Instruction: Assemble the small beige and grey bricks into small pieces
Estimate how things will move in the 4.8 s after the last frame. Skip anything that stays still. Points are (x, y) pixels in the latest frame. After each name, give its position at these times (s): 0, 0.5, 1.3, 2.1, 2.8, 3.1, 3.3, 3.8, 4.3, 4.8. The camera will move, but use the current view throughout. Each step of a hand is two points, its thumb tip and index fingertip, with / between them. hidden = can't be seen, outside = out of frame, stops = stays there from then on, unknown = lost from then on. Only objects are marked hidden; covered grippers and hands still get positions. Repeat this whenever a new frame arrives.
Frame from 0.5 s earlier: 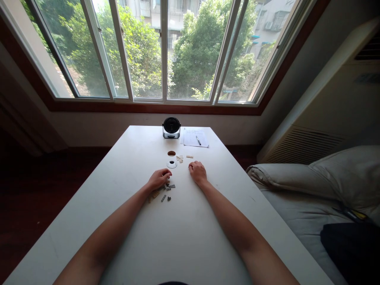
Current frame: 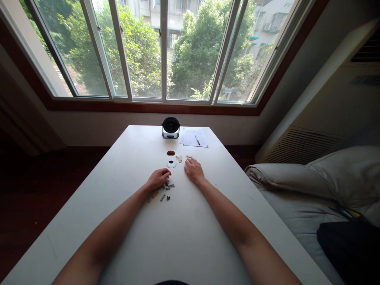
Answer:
right hand: (186, 167)/(185, 163) (186, 165)/(185, 164) (185, 164)/(187, 158) (187, 163)/(188, 158) (190, 162)/(189, 163) (188, 163)/(186, 163) (183, 165)/(181, 166) (175, 170)/(174, 172) (174, 172)/(173, 173) (172, 175)/(172, 176)

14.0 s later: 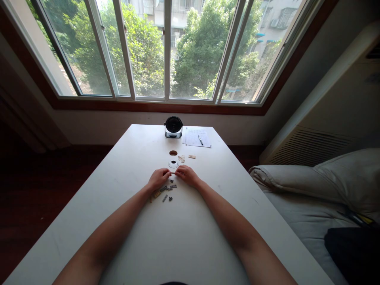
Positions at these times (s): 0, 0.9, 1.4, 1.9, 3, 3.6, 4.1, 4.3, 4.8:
beige brick strip: (173, 173) (173, 173) (173, 173) (173, 171) (173, 171) (191, 162) stops
right hand: (176, 174)/(176, 176) (175, 173)/(176, 176) (176, 174)/(176, 174) (176, 172)/(176, 173) (176, 173)/(175, 173) (194, 163)/(194, 163) stops

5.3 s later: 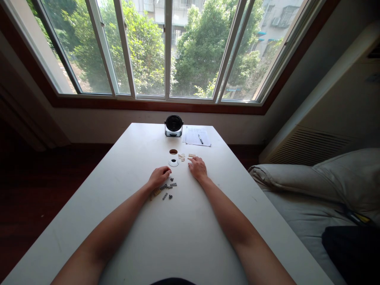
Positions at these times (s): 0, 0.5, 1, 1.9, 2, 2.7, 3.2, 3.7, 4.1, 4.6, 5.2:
bunch of small grey bricks: (169, 188) (169, 188) (169, 188) (169, 188) (169, 188) (169, 188) (168, 194) (173, 191) (178, 189) (185, 186) (185, 186)
bunch of small beige bricks: (156, 192) (156, 192) (156, 192) (156, 192) (156, 192) (156, 192) (156, 192) (156, 192) (156, 192) (156, 192) (178, 178)
left hand: (170, 172)/(171, 174) (170, 172)/(172, 174) (170, 172)/(171, 174) (171, 173)/(171, 174) (171, 172)/(171, 174) (162, 162)/(165, 165) (155, 159)/(159, 162) (157, 160)/(160, 163) (160, 161)/(162, 164) (170, 173)/(171, 174) (178, 181)/(184, 179)
right hand: (190, 163)/(189, 159) (188, 165)/(188, 161) (187, 165)/(188, 160) (187, 165)/(187, 160) (187, 165)/(187, 160) (185, 166)/(184, 165) (161, 193)/(156, 187) (151, 203)/(148, 197) (166, 181)/(166, 180) (180, 166)/(179, 168) (185, 168)/(183, 170)

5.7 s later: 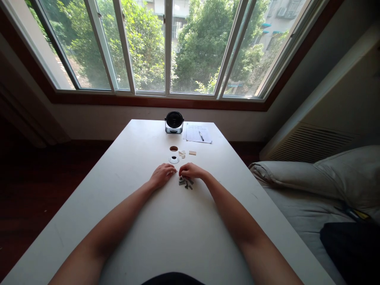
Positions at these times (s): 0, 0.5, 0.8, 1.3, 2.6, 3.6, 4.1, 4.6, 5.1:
right hand: (183, 174)/(180, 176) (176, 170)/(177, 169) (176, 170)/(176, 169) (175, 167)/(177, 167) stops

